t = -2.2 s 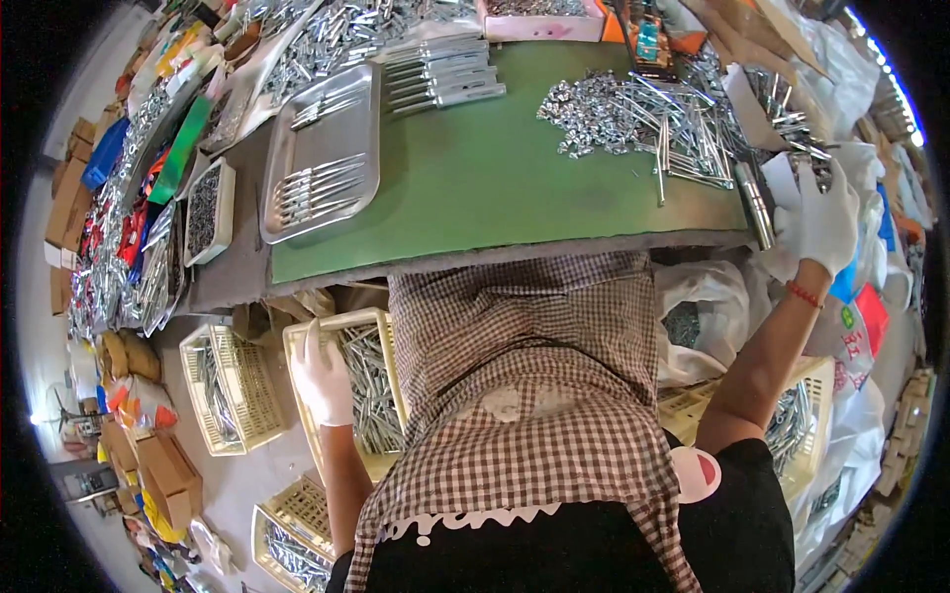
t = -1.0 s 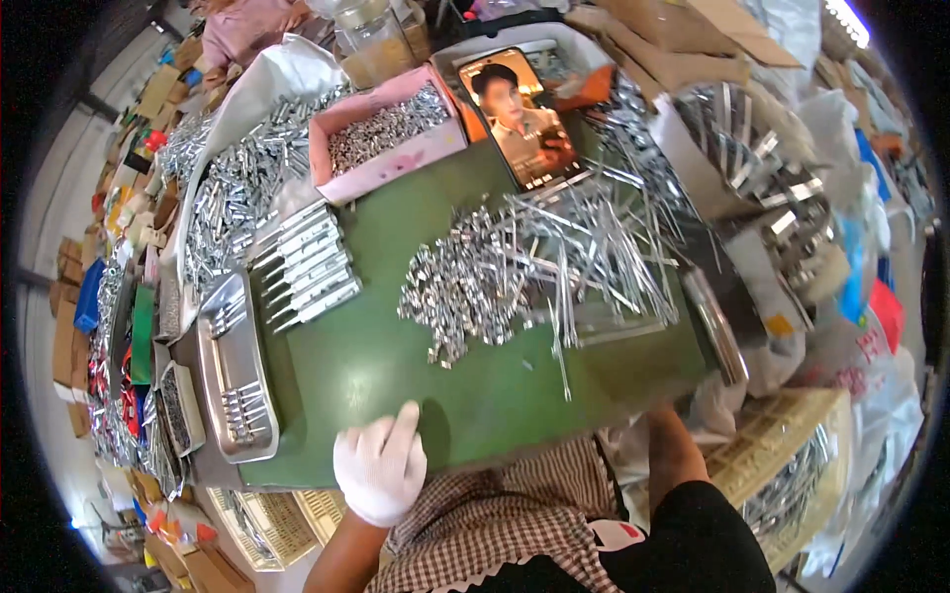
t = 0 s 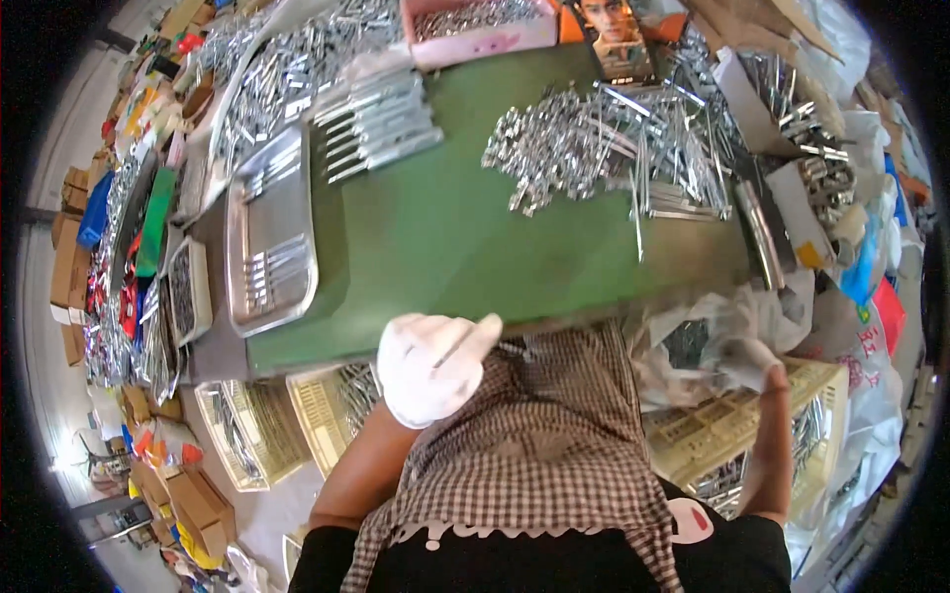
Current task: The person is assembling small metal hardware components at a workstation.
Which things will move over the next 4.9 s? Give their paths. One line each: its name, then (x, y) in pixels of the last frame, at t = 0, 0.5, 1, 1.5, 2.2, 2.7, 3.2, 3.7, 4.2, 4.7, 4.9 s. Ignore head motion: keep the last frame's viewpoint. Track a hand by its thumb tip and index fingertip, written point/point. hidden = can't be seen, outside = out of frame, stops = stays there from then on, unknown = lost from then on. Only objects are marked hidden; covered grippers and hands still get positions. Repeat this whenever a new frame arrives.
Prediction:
metal tube with protruding rod: hidden hidden hidden hidden hidden hidden hidden hidden (411, 123) (494, 231) (529, 268)
small dark metal hand tool: hidden hidden hidden hidden hidden hidden hidden (678, 218) (658, 240) (635, 251) (608, 256)
left hand: (466, 347)/(491, 322) (482, 390)/(500, 372) (479, 385)/(494, 367) (493, 382)/(506, 365) (497, 391)/(507, 375) (444, 181)/(433, 138) (415, 69)/(405, 78) (409, 88)/(402, 94) (413, 131)/(409, 120) (493, 253)/(495, 222) (524, 289)/(527, 249)
right hand: (735, 361)/(726, 367) (463, 292)/(458, 282) (702, 295)/(705, 269) (439, 175)/(440, 170) (690, 313)/(698, 286) (856, 154)/(867, 134) (617, 253)/(616, 222) (667, 210)/(681, 216) (641, 230)/(647, 225) (615, 256)/(604, 224) (601, 257)/(569, 241)

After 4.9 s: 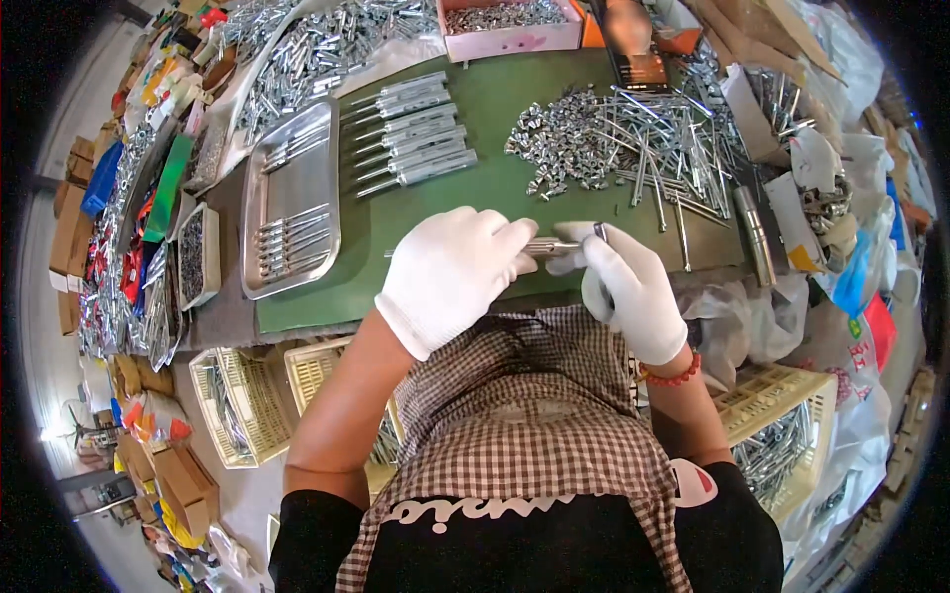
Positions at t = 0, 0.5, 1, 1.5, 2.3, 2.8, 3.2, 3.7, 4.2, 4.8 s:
metal tube with protruding rod: (527, 248) (529, 263) (540, 256) (537, 258) (544, 256) (544, 255) (544, 255) (544, 257) (542, 258) (552, 252)
small dark metal hand tool: (601, 237) (601, 246) (604, 174) (573, 249) (623, 247) (627, 208) (615, 235) (597, 249) (579, 254) (603, 227)
left hand: (522, 268)/(526, 230) (517, 271)/(540, 250) (524, 266)/(535, 249) (522, 268)/(533, 246) (522, 267)/(535, 253) (520, 267)/(534, 253) (522, 267)/(535, 250) (523, 268)/(535, 251) (524, 269)/(536, 252) (532, 270)/(543, 247)
right hand: (595, 237)/(565, 224) (580, 251)/(578, 259) (599, 184)/(606, 173) (561, 248)/(572, 238) (608, 245)/(612, 237) (625, 208)/(627, 203) (609, 234)/(608, 225) (590, 247)/(589, 242) (565, 257)/(568, 249) (572, 229)/(574, 203)

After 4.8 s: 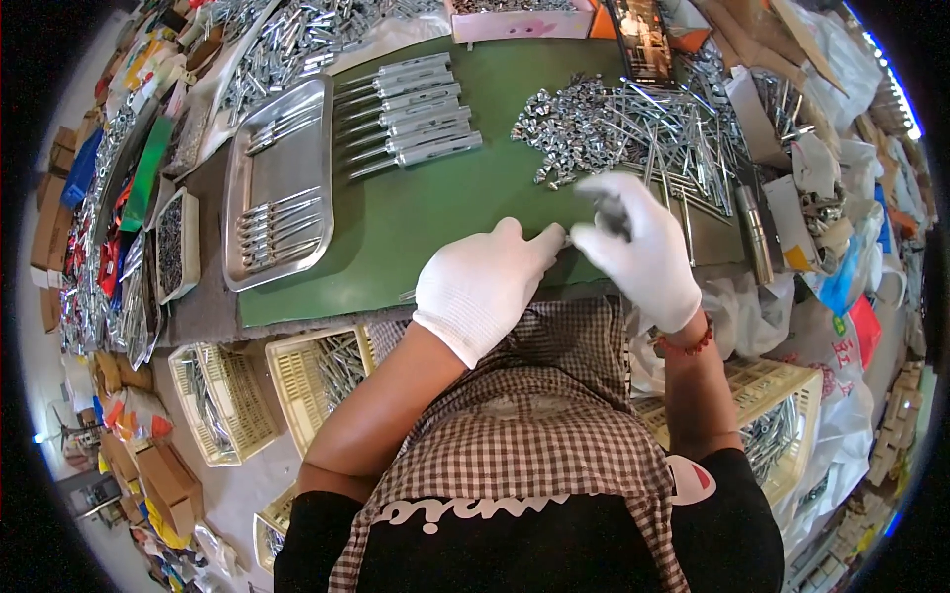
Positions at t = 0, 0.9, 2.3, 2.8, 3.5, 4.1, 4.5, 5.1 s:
metal tube with protruding rod: (430, 150) (430, 150) (460, 150) (534, 225) (524, 236) (543, 241) stops
small dark metal hand tool: (615, 219) (621, 199) (600, 208) (596, 202) (603, 221) (631, 163) (613, 128) (599, 129)
left hand: (537, 260)/(548, 238) (539, 264)/(547, 244) (450, 161)/(442, 146) (517, 248)/(526, 210) (511, 247)/(536, 219) (518, 254)/(532, 237) stops
right hand: (583, 221)/(585, 194) (648, 169)/(598, 206) (575, 210)/(553, 204) (585, 201)/(555, 211) (571, 229)/(568, 219) (624, 163)/(621, 151) (617, 136)/(616, 127) (603, 136)/(607, 128)

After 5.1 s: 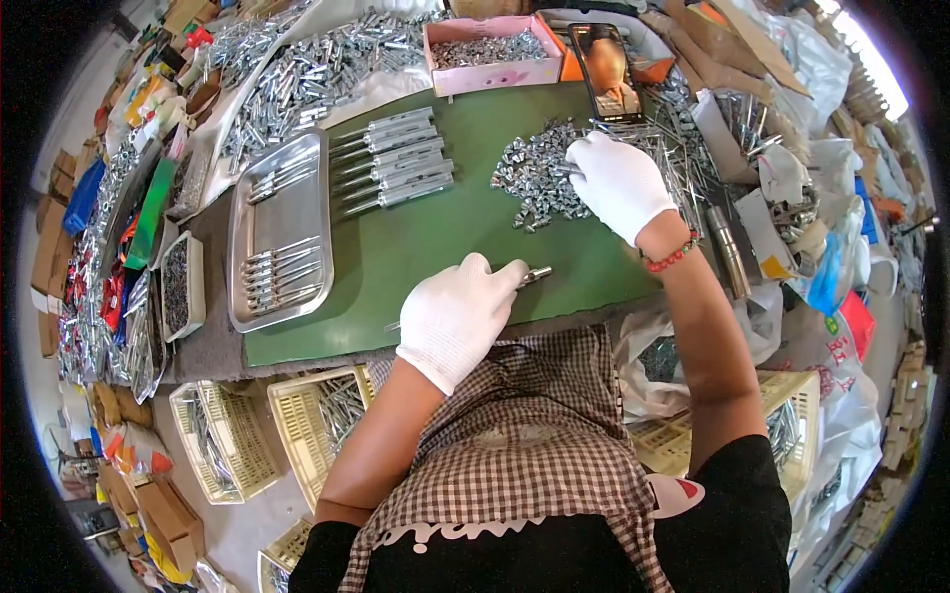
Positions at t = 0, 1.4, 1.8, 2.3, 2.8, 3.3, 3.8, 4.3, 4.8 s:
metal tube with protruding rod: (525, 277) (528, 282) (528, 282) (526, 286) (528, 290) (533, 287) (440, 314) hidden hidden
metal tube with protruding rod: (410, 191) (410, 191) (410, 191) (410, 191) (410, 191) (410, 191) (410, 191) (410, 191) (439, 194)
small dark metal hand tool: (573, 169) (596, 241) (606, 232) (568, 281) (561, 277) (590, 222) (599, 241) (570, 244) (582, 241)
left hand: (502, 291)/(511, 276) (512, 296)/(517, 281) (511, 296)/(517, 282) (514, 295)/(518, 280) (516, 297)/(526, 274) (519, 296)/(525, 277) (531, 286)/(521, 283) (338, 380)/(332, 365) (429, 202)/(423, 189)
right hand: (577, 175)/(580, 167) (581, 240)/(582, 230) (594, 235)/(601, 229) (550, 284)/(552, 276) (546, 281)/(558, 274) (610, 189)/(569, 226) (623, 206)/(579, 245) (580, 208)/(548, 243) (562, 241)/(537, 224)

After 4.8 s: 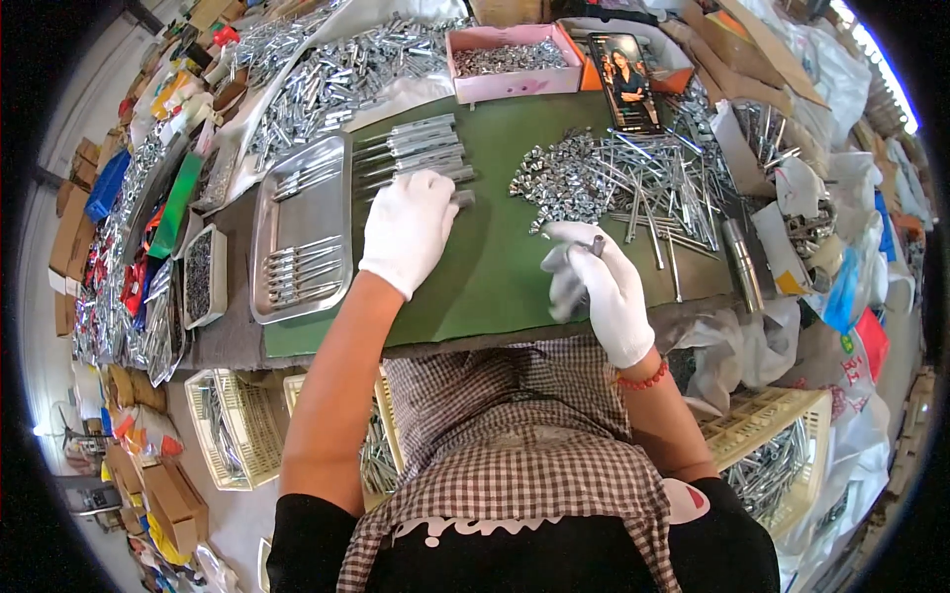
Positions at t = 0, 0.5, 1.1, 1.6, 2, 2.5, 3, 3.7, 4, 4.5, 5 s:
metal tube with protruding rod: (459, 199) (535, 278) (541, 282) (542, 283) (544, 279) (560, 279) (562, 278) (558, 279) (559, 278) (571, 266) (558, 283)
small dark metal hand tool: (595, 249) (591, 253) (626, 215) (589, 138) (600, 240) (600, 245) (601, 200) (573, 251) (577, 252) (608, 257) (601, 230)
left hand: (449, 207)/(443, 193) (523, 295)/(531, 260) (516, 294)/(533, 279) (517, 295)/(530, 281) (521, 292)/(534, 276) (537, 291)/(548, 274) (543, 288)/(552, 275) (543, 289)/(549, 276) (541, 287)/(547, 277) (552, 275)/(564, 260) (536, 296)/(548, 281)
right hand: (575, 249)/(552, 231) (578, 252)/(554, 269) (607, 210)/(611, 210) (591, 143)/(595, 137) (574, 251)/(577, 244) (578, 254)/(580, 244) (582, 203)/(586, 195) (571, 259)/(573, 249) (571, 259)/(578, 248) (598, 260)/(600, 251) (595, 233)/(597, 223)

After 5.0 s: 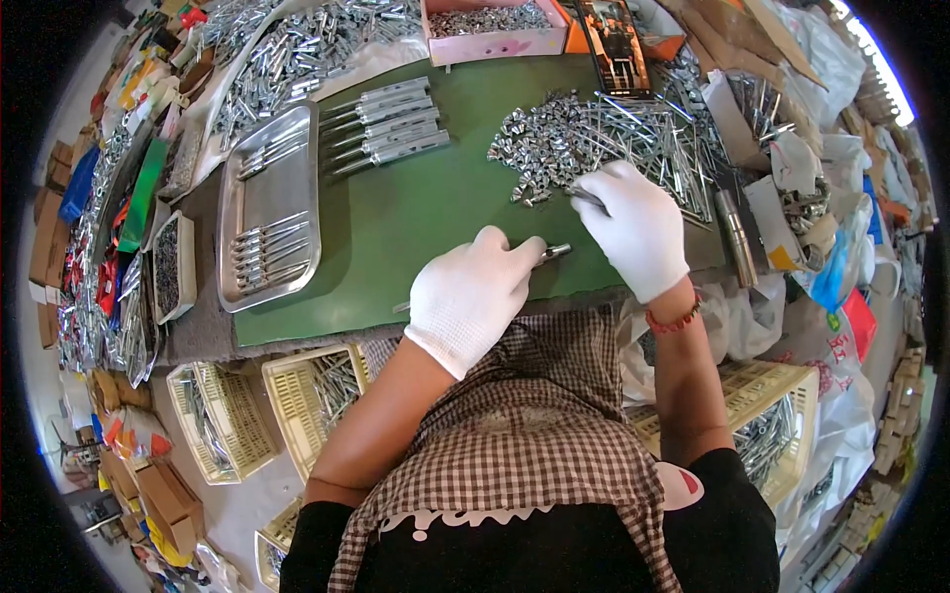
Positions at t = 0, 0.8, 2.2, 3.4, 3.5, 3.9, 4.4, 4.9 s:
metal tube with protruding rod: (404, 150) (404, 150) (404, 150) (436, 161) (438, 168) (522, 240) (522, 256) (533, 258)
small dark metal hand tool: (588, 199) (568, 258) (581, 231) (597, 224) (593, 225) (592, 223) (589, 237) (642, 192)
left hand: (519, 269)/(532, 252) (513, 278)/(526, 261) (525, 281)/(520, 270) (429, 168)/(420, 154) (430, 175)/(422, 161) (508, 263)/(517, 228) (501, 266)/(527, 245) (507, 273)/(520, 256)
right hand: (581, 201)/(583, 191) (559, 262)/(553, 249) (599, 192)/(555, 239) (574, 218)/(546, 202) (575, 222)/(547, 205) (579, 219)/(548, 222) (569, 240)/(577, 251) (628, 198)/(647, 197)

